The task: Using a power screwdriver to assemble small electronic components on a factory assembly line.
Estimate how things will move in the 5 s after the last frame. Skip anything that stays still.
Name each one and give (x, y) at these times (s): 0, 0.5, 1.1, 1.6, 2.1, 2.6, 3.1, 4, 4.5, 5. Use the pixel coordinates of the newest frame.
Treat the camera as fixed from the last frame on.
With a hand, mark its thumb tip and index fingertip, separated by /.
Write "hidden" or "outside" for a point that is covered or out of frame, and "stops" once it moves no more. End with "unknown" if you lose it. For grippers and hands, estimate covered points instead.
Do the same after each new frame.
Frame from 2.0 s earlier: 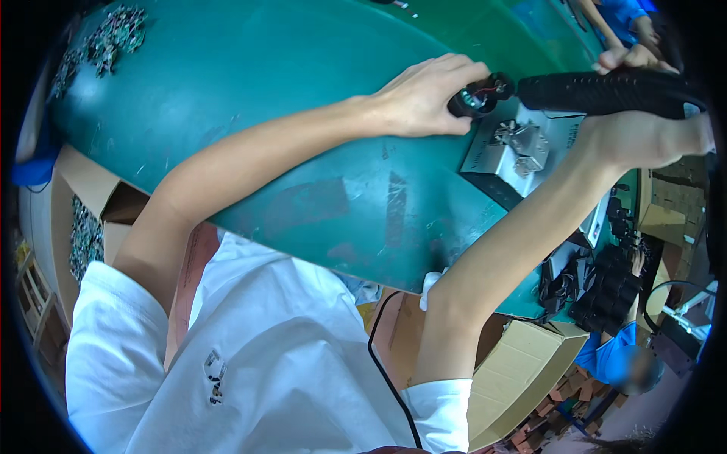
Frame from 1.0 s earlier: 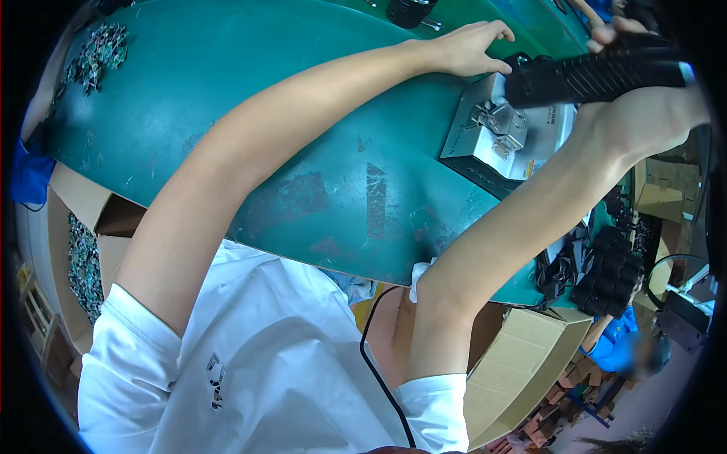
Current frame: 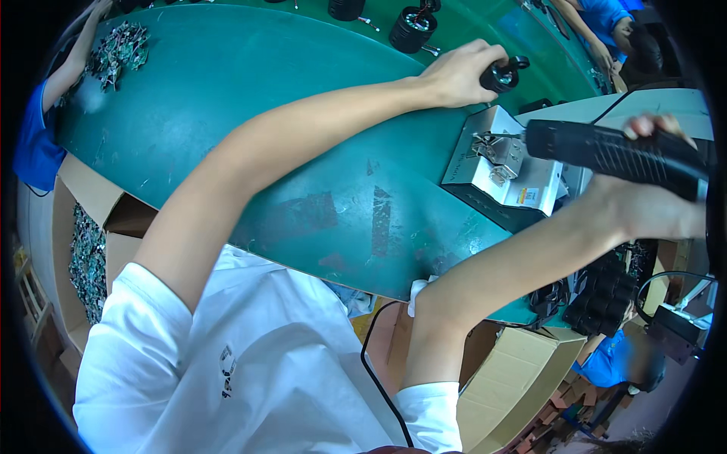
black power screwdriver: (619, 153) (590, 113) (572, 85) (615, 144) (596, 120) (584, 107) (575, 97) (609, 138) (618, 155) (588, 107)
black cylindrical electronic housing: (499, 75) (447, 114) (443, 113) (449, 118) (445, 121) (444, 122) (447, 118) (412, 34) stops
black cylindrical electronic housing: hidden hidden hidden (518, 96) (518, 96) (518, 96) (518, 96) (518, 96) (511, 84) (451, 114)
left hand: (495, 97)/(500, 65) (441, 134)/(456, 94) (442, 136)/(460, 93) (441, 140)/(456, 95) (437, 138)/(457, 100) (435, 139)/(457, 102) (436, 136)/(454, 96) (518, 90)/(528, 56) (498, 96)/(500, 63) (448, 131)/(449, 96)

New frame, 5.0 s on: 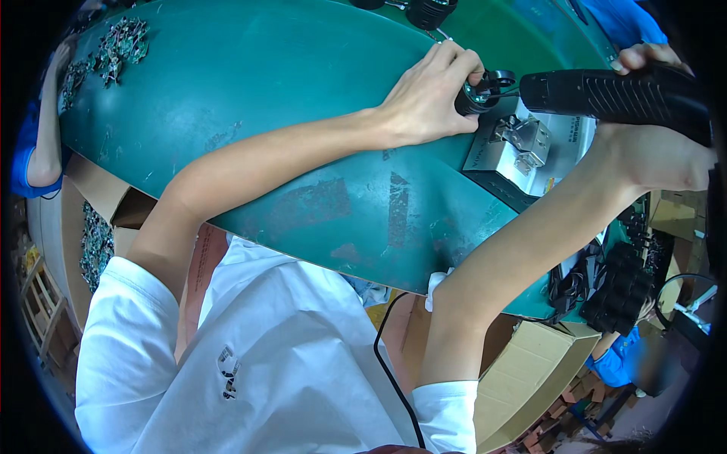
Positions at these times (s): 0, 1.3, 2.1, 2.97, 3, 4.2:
black power screwdriver: (618, 96) (629, 114) (612, 93) (620, 95) (615, 89) hidden
black cylindrical electronic housing: (476, 96) (473, 95) (477, 101) (466, 18) (461, 16) (417, 2)
left hand: (470, 116)/(470, 79) (467, 118)/(472, 81) (466, 122)/(480, 84) (470, 35)/(458, 4) (473, 30)/(458, 2) (554, 64)/(545, 60)

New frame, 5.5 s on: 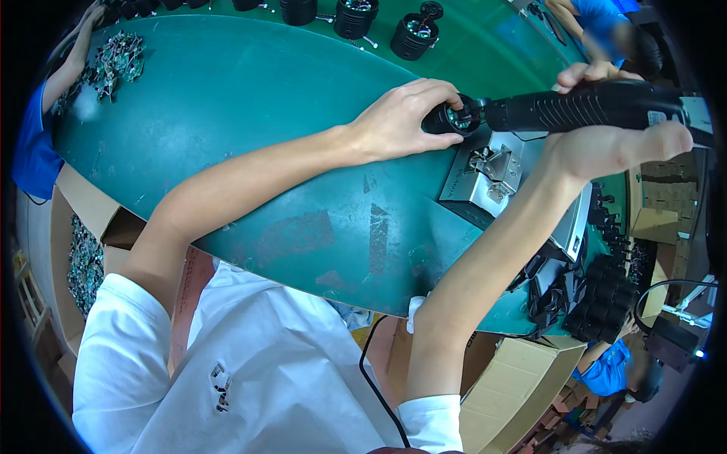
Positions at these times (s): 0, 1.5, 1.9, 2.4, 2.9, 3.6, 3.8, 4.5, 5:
black power screwdriver: (585, 109) (588, 123) (579, 107) (598, 134) (607, 146) (619, 164) (600, 129) (558, 95) (618, 162)
black cylindrical electronic housing: (452, 118) (445, 136) (443, 128) (439, 46) (412, 46) stops
black cylindrical electronic housing: hidden hidden hidden hidden (534, 112) (452, 98) (444, 121) (440, 123) (449, 133)
left hand: (453, 141)/(454, 106) (441, 154)/(465, 120) (442, 153)/(461, 111) (453, 63)/(440, 28) (525, 122)/(539, 87) (450, 120)/(455, 84) (434, 143)/(447, 106) (436, 146)/(448, 108) (440, 154)/(457, 112)
right hand: (684, 163)/(602, 66) (703, 164)/(613, 76) (695, 153)/(609, 57) unknown

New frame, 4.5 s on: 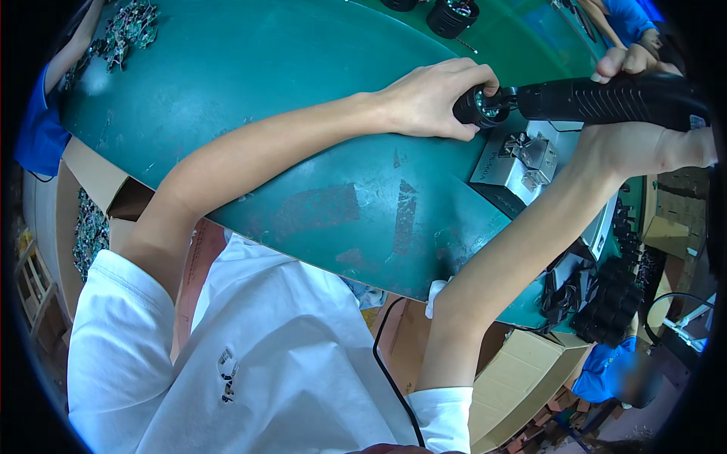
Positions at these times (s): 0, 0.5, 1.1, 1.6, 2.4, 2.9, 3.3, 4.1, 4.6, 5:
black power screwdriver: (613, 100) (653, 176) (634, 138) (625, 124) (637, 140) (654, 84) (647, 82) (663, 175) (622, 129) (620, 122)
black cylindrical electronic housing: (480, 107) (488, 119) (483, 121) (484, 121) (496, 31) hidden hidden (456, 12) stops
black cylindrical electronic housing: hidden hidden hidden hidden hidden hidden (562, 101) (483, 105) (479, 111) (480, 110)
left hand: (473, 130)/(489, 93) (477, 139)/(498, 98) (471, 141)/(496, 103) (472, 141)/(501, 105) (489, 49)/(492, 8) (536, 97)/(547, 72) (550, 124)/(571, 101) (474, 131)/(488, 90) (470, 136)/(486, 100) (472, 137)/(488, 101)

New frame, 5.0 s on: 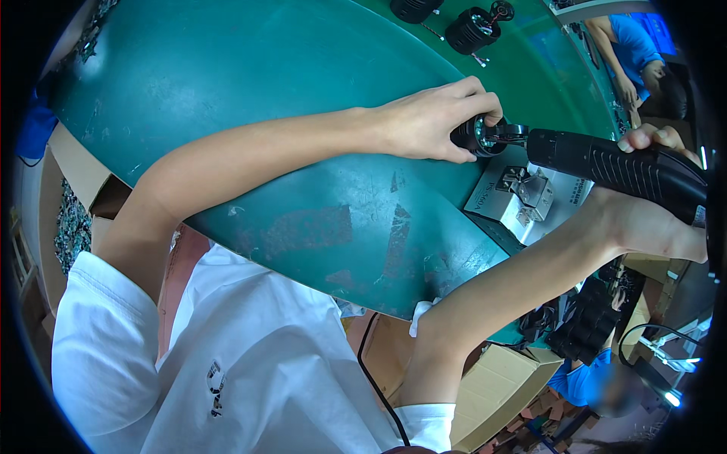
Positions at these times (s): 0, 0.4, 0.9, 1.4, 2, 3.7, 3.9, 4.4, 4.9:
black power screwdriver: (620, 168) (619, 165) (618, 152) (633, 197) (625, 179) (675, 187) (677, 197) (688, 244) (671, 208)
black cylindrical electronic housing: (479, 135) (479, 134) (476, 132) (475, 133) (474, 143) (459, 25) stops
left hand: (466, 158)/(486, 123) (467, 158)/(486, 123) (470, 157)/(486, 118) (462, 156)/(482, 119) (460, 162)/(487, 133) (547, 98)/(551, 74) (624, 43)/(644, 95) (560, 108)/(567, 93) (478, 148)/(492, 107)

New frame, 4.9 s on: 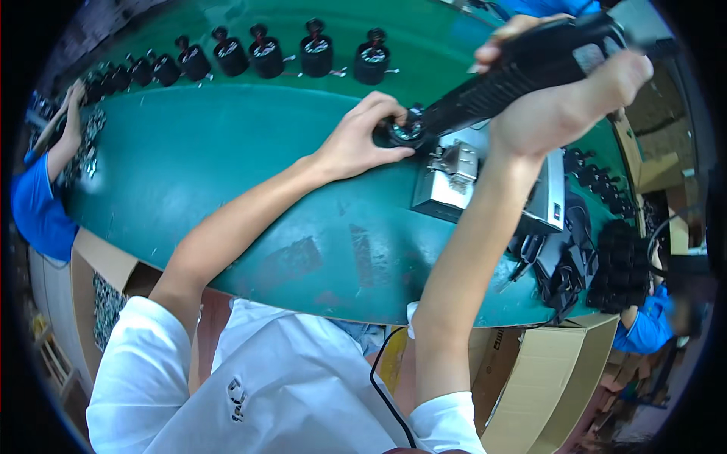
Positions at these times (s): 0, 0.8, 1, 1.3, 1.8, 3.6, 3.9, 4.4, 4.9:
black power screwdriver: (528, 68) (518, 81) (515, 79) (522, 85) (515, 78) (519, 88) (521, 90) (513, 85) (504, 80)
black cylindrical electronic housing: (400, 131) (404, 132) (405, 132) (407, 132) (409, 131) (402, 138) (406, 142) stops
left hand: (406, 153)/(400, 115) (408, 154)/(405, 122) (409, 154)/(407, 123) (410, 154)/(407, 124) (411, 154)/(410, 124) (399, 163)/(405, 123) (401, 167)/(412, 128) stops
right hand: (676, 81)/(559, 22) (643, 91)/(532, 17) (637, 83)/(536, 13) (645, 97)/(541, 29) (628, 80)/(529, 31) (651, 72)/(529, 19) (661, 85)/(538, 27) (641, 60)/(531, 27) (624, 55)/(512, 13)

